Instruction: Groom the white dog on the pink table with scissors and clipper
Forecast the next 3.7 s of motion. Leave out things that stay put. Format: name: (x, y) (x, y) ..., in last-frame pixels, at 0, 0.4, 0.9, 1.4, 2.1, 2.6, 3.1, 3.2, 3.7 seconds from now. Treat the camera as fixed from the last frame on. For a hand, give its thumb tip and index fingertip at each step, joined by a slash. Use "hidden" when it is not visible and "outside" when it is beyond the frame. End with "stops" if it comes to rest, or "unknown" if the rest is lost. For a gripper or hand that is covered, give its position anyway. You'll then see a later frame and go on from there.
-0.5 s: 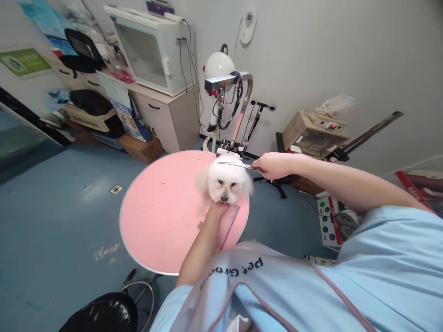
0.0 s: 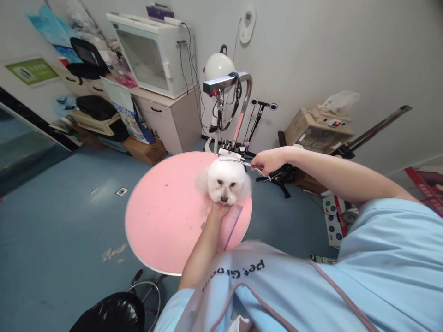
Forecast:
metal grooming scissors: (245, 163) (246, 164) (256, 173) (248, 183) (251, 187) (251, 192) (249, 187) (249, 188) (244, 201)
right hand: (263, 178)/(258, 175) (260, 177)/(253, 175) (260, 186)/(258, 182) (254, 202)/(251, 198) (250, 205)/(247, 199) (250, 208)/(247, 201) (251, 205)/(246, 198) (252, 205)/(246, 198) (242, 212)/(240, 202)

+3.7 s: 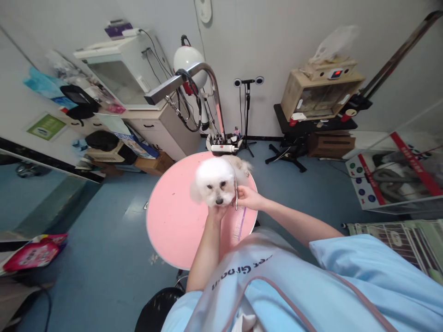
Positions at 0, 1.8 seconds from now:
metal grooming scissors: (236, 195) (242, 170)
right hand: (235, 206)/(232, 196) (256, 185)/(252, 181)

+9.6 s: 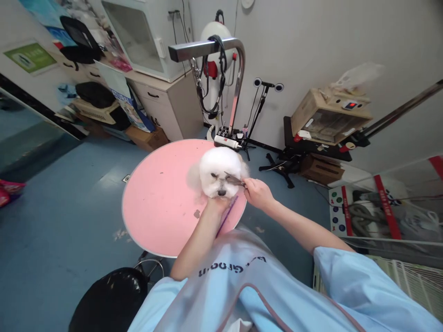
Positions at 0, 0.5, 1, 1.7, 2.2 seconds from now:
metal grooming scissors: (237, 182) (232, 219) (237, 218) (242, 217) (222, 214)
purple grooming comb: (227, 215) (227, 215) (233, 209) (239, 203) (221, 196)
small white dog: (221, 174) (224, 170) (226, 171) (233, 155) (226, 156)
left hand: (220, 175)/(224, 173) (228, 196)/(229, 193) (224, 192)/(224, 197) (229, 161)/(229, 166) (216, 156)/(214, 164)
right hand: (248, 188)/(243, 183) (236, 211)/(237, 212) unknown

